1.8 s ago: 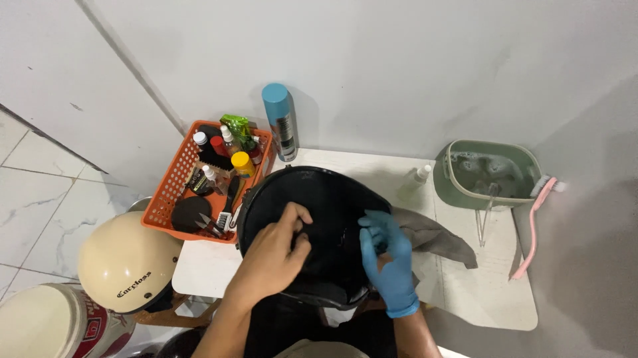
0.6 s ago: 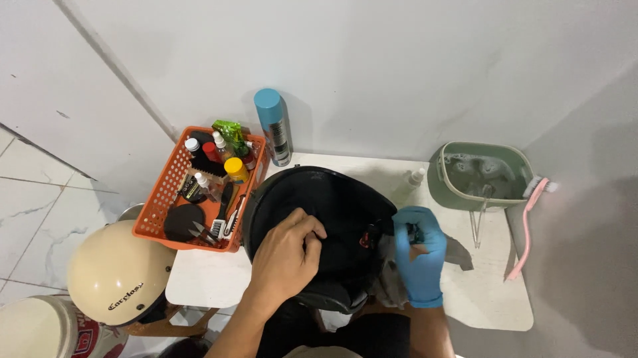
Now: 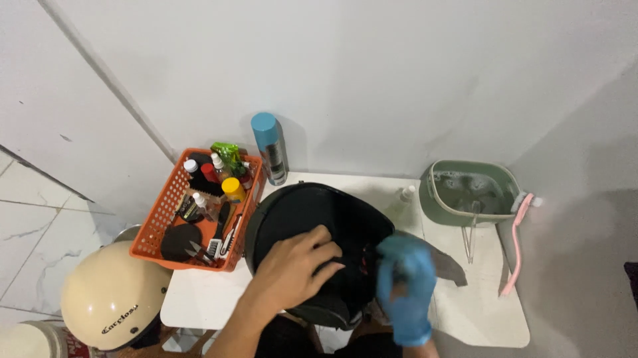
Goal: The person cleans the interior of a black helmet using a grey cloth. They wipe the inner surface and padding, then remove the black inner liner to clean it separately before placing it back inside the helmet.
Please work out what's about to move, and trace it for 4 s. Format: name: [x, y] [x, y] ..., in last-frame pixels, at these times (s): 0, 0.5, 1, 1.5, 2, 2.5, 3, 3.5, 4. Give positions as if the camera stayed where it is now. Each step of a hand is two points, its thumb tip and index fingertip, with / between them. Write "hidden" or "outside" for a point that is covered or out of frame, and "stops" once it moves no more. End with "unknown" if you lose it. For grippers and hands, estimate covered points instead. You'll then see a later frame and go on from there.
left hand: [340, 264]/[336, 257] [349, 271]/[342, 265] [322, 258]/[336, 260] [321, 266]/[348, 270] [308, 268]/[328, 273] [302, 279]/[320, 278] [326, 296]/[341, 286] [341, 319]/[347, 297] [354, 326]/[327, 301]
right hand: [387, 253]/[377, 247] [349, 280]/[353, 270] [352, 271]/[362, 277] [343, 279]/[349, 272] [399, 232]/[423, 219] [371, 232]/[368, 219] [376, 226]/[371, 215] [378, 227]/[373, 214] [375, 231]/[376, 217]

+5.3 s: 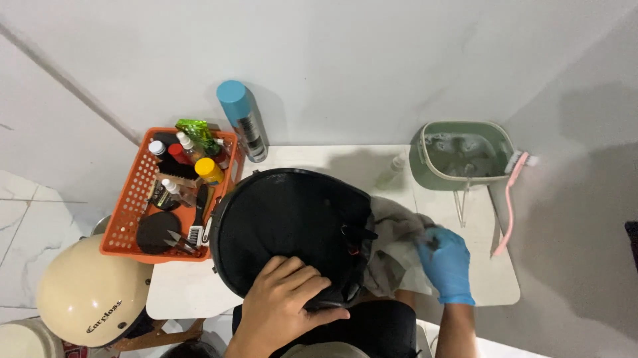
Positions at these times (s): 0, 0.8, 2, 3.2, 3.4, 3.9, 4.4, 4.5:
grey cloth: [397, 237] [350, 224] [349, 218] [353, 220] [363, 237] [383, 239] [359, 237] [356, 221]
right hand: [418, 238]/[426, 235] [312, 246]/[311, 241] [310, 225]/[298, 204] [321, 226]/[301, 211] [347, 263]/[343, 268] [398, 244]/[390, 237] [335, 263]/[311, 249] [339, 245]/[320, 225]

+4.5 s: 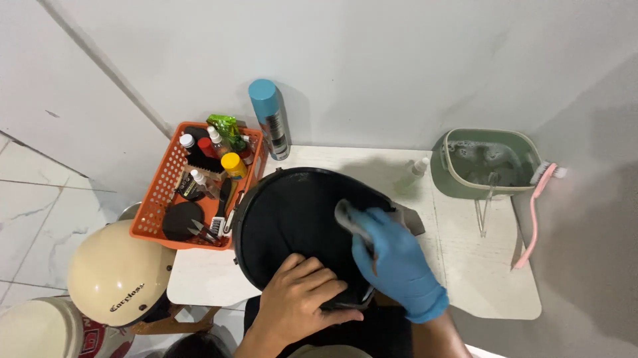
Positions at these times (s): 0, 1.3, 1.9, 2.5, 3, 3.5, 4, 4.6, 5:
black helmet: [310, 238] [312, 238] [308, 239] [304, 242] [308, 240] [307, 242] [307, 249] [308, 255] [315, 255]
grey cloth: [375, 219] [377, 217] [407, 239] [408, 219] stops
left hand: [366, 313]/[342, 291] [368, 314]/[344, 291] [360, 313]/[339, 293] [357, 317]/[332, 289] [348, 337]/[324, 306] [289, 308]/[296, 318] [276, 341]/[285, 342] [281, 328]/[290, 336] [309, 293]/[332, 279]
right hand: [356, 241]/[338, 221] [350, 228]/[337, 215] [427, 246]/[412, 232] [345, 243]/[333, 207] [332, 242]/[322, 226] [326, 285]/[328, 284] [315, 265]/[322, 230] [322, 251]/[320, 238] [356, 309]/[340, 269]

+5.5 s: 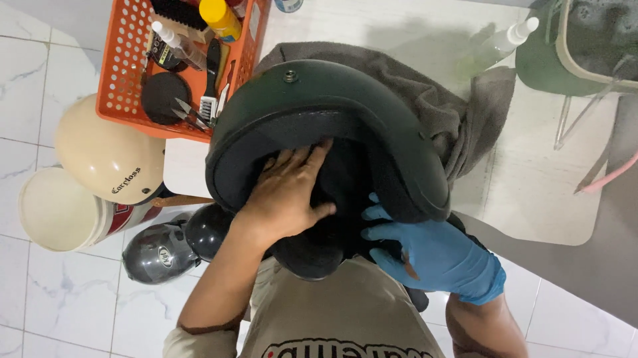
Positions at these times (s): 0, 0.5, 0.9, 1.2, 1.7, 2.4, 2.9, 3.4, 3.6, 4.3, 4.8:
black helmet: [325, 162] [328, 164] [329, 157] [332, 153] [335, 156] [330, 157] [332, 148] [326, 162] [328, 154] [320, 192] [301, 174]
left hand: [332, 207]/[326, 150] [326, 194]/[321, 182] [330, 178]/[325, 179] [337, 178]/[338, 177] [336, 179]/[336, 166] [341, 173]/[341, 116] [342, 172]/[334, 132] [345, 168]/[327, 172] [343, 197]/[321, 191] [279, 253]/[287, 218] [273, 229]/[242, 228]
right hand: [370, 256]/[354, 227] [364, 258]/[355, 225] [358, 226]/[357, 207] [352, 208]/[357, 168] [357, 193]/[360, 174] [372, 185]/[374, 139] [381, 164]/[402, 115] [354, 271]/[344, 228] [395, 241]/[376, 219] [420, 237]/[388, 215] [418, 189]/[357, 140]

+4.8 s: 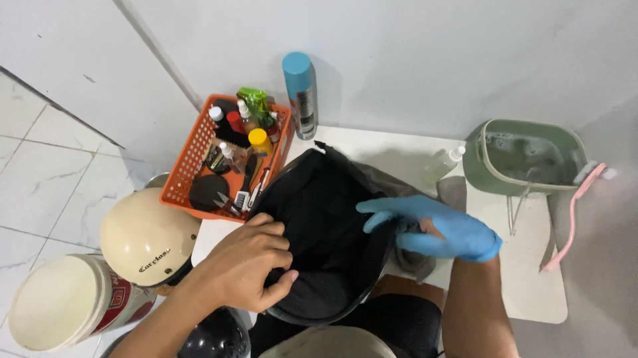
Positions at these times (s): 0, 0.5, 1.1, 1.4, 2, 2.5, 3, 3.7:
black helmet: [319, 238] [335, 246] [337, 249] [338, 245] [340, 245] [339, 243] [339, 243] [334, 239]
left hand: [298, 278]/[272, 281] [303, 290]/[284, 287] [304, 290]/[285, 284] [309, 290]/[291, 282] [316, 291]/[301, 280] [315, 292]/[300, 281] [314, 288]/[298, 279] [306, 272]/[323, 231]
right hand: [401, 241]/[358, 211] [340, 220]/[342, 197] [369, 179]/[356, 172] [354, 193]/[360, 164] [353, 198]/[355, 174] [360, 194]/[346, 179] [367, 182]/[371, 159] [360, 278]/[360, 261]

